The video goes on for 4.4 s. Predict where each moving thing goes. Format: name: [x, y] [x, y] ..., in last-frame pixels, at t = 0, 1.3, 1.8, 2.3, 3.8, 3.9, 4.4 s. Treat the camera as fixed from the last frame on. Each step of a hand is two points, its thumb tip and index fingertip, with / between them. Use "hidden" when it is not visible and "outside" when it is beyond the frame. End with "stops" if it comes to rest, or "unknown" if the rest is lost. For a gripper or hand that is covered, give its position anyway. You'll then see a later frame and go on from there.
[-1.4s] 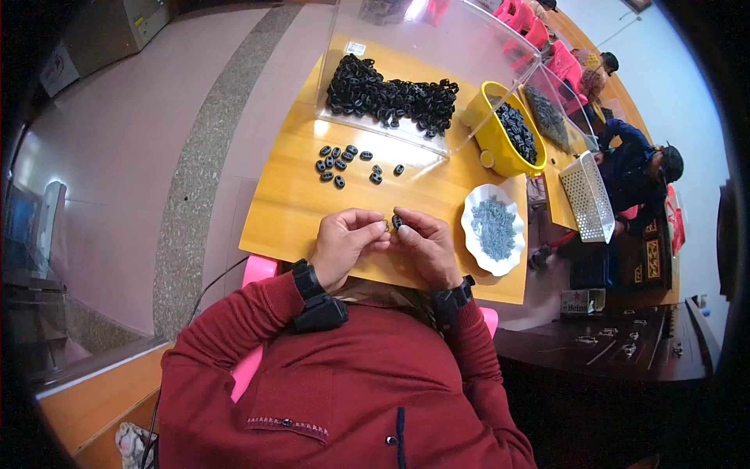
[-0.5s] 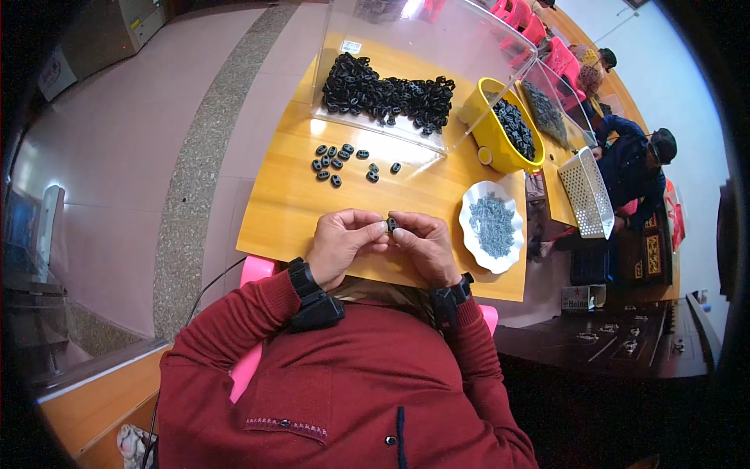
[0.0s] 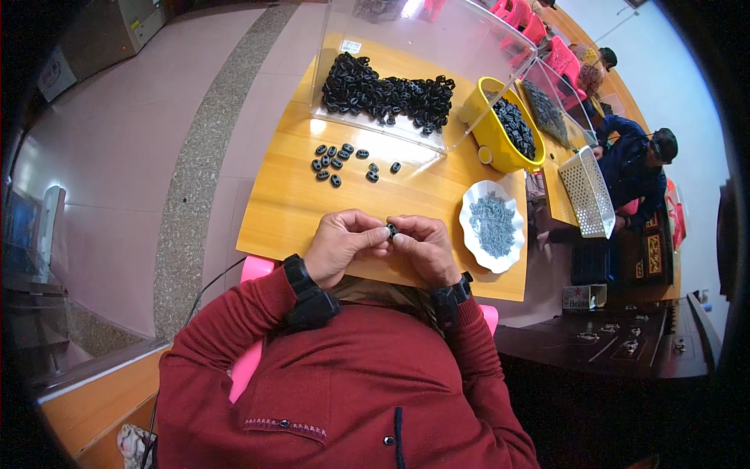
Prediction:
small black plastic insert: [374, 168] [374, 168] [374, 168] hidden [385, 222] stops
right hand: [397, 237]/[390, 221] [539, 122]/[539, 119] [414, 170]/[415, 162] [386, 176]/[376, 165] [397, 222]/[392, 228] [427, 227]/[425, 225] [486, 236]/[488, 233]

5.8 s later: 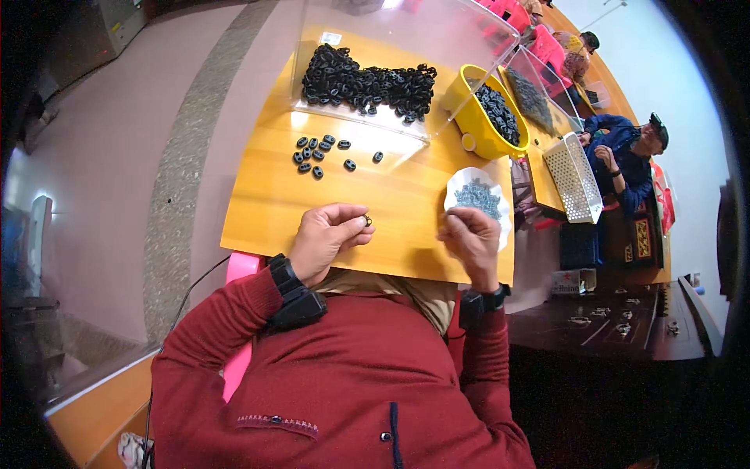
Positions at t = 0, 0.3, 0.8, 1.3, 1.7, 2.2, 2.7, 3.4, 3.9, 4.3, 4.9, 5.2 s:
black oval plastic shell: [377, 156] [377, 156] [377, 156] [377, 156] [377, 156] [377, 156] [377, 170] [377, 190] [372, 192] stops
left hand: [362, 219]/[365, 213] [364, 223]/[366, 215] [364, 223]/[366, 216] [365, 224]/[367, 217] [368, 225]/[369, 219] [365, 219]/[366, 211] [362, 214]/[361, 209] [363, 217]/[365, 200] [367, 222]/[367, 199] [368, 222]/[365, 197] [369, 223]/[368, 200] [368, 221]/[369, 204]
right hand: [451, 219]/[448, 214] [389, 217]/[384, 217] [380, 217]/[375, 216] [379, 219]/[375, 221] [377, 221]/[372, 224] [382, 210]/[375, 212] [384, 160]/[388, 153] [383, 195]/[379, 186] stops

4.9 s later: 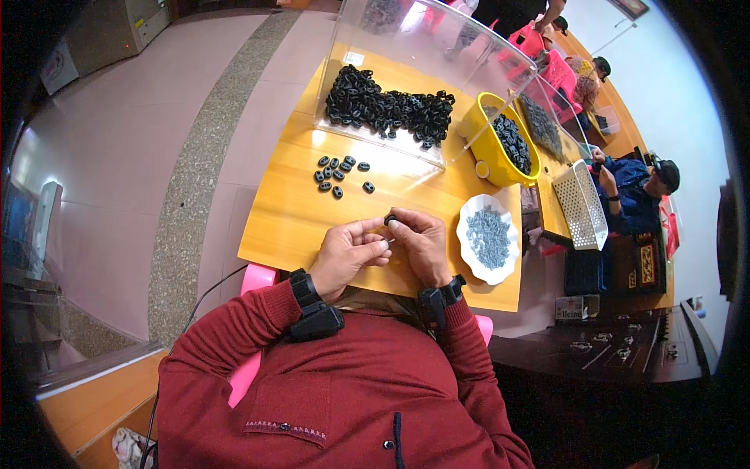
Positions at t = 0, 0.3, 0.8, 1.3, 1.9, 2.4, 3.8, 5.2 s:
black oval plastic shell: [390, 219] [388, 219] [393, 223] [393, 230] [392, 233] [390, 234] [392, 237] hidden
left hand: [384, 244]/[384, 221] [383, 242]/[385, 225] [377, 232]/[377, 228] [380, 236]/[382, 232] [381, 236]/[382, 233] [382, 238]/[382, 234] [386, 241]/[386, 235] [384, 243]/[385, 240]
right hand: [394, 224]/[391, 214] [394, 222]/[391, 210] [401, 227]/[394, 214] [403, 236]/[395, 224] [400, 237]/[394, 226] [398, 239]/[392, 229] [400, 241]/[392, 232] [390, 185]/[388, 177]

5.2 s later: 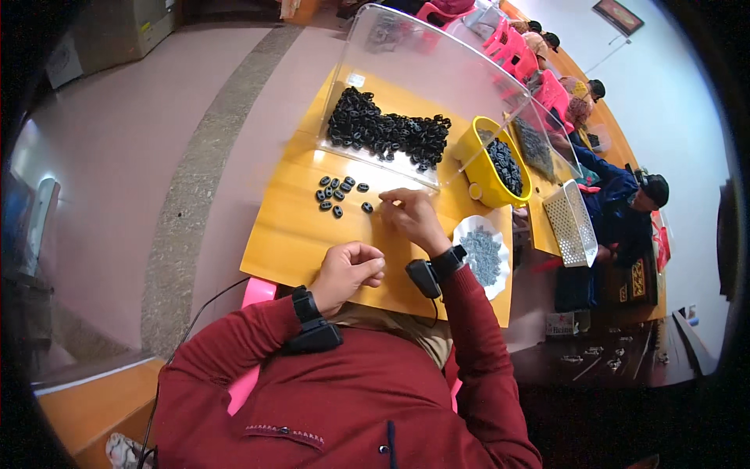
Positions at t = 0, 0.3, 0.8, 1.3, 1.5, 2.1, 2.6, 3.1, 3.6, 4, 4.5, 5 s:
small black plastic insert: hidden hidden hidden hidden hidden hidden [387, 224] [377, 250] [374, 255] stops
right hand: [386, 205]/[385, 197] [379, 181]/[379, 173] [390, 162]/[393, 154] [393, 160]/[396, 157] [395, 159]/[400, 157] [395, 160]/[400, 161] [391, 224]/[387, 219] [380, 255]/[376, 249] [453, 257]/[456, 248] [471, 262]/[471, 257] [471, 259]/[472, 258] [480, 256]/[478, 253]

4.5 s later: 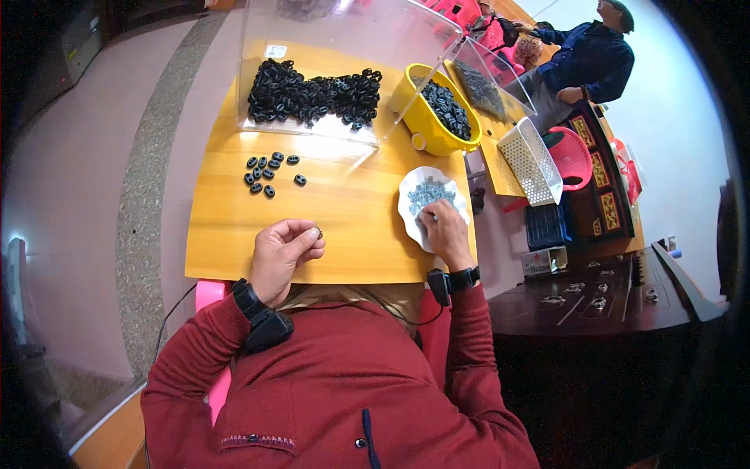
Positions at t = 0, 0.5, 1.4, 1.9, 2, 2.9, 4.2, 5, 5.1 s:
right hand: [426, 214]/[427, 213] [434, 210]/[432, 207] [334, 225]/[329, 228] [333, 223]/[330, 229] [332, 224]/[329, 229] [334, 229]/[334, 237] [428, 206]/[431, 203] [333, 231]/[329, 228] [335, 229]/[330, 229]

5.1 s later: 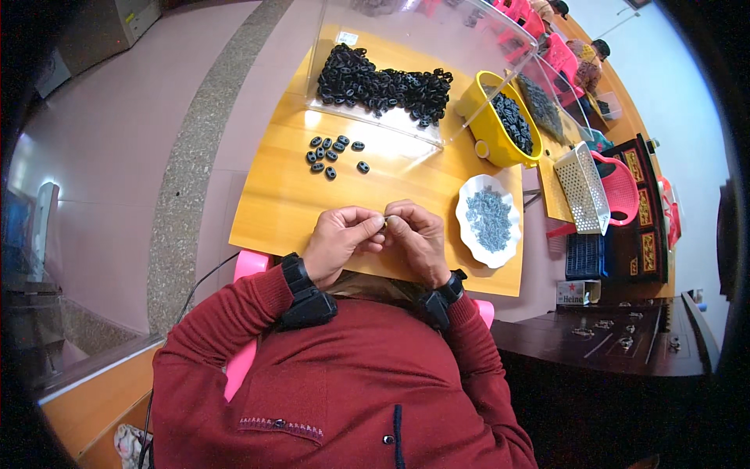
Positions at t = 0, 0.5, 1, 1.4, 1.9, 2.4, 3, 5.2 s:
black oval plastic shell: [363, 166] [363, 166] [363, 166] [363, 166] [363, 166] [363, 166] [362, 165] [388, 204]
small black plastic insert: [386, 219] [385, 222] [385, 222] [385, 221] [384, 223] [381, 220] [370, 208] hidden
tiny blue-grey spring: hidden [389, 222] [389, 222] [389, 221] hidden hidden [375, 208] hidden
left hand: [378, 220]/[383, 221] [377, 224]/[380, 219] [377, 223]/[378, 218] [378, 223]/[379, 219] [379, 224]/[380, 219] [377, 220]/[377, 216] [364, 211]/[365, 206] unknown
right hand: [392, 221]/[387, 220] [394, 222]/[389, 225] [393, 223]/[389, 226] [395, 221]/[390, 224] [391, 224]/[388, 227] [389, 222]/[385, 224] [368, 170]/[369, 161] [392, 211]/[387, 195]

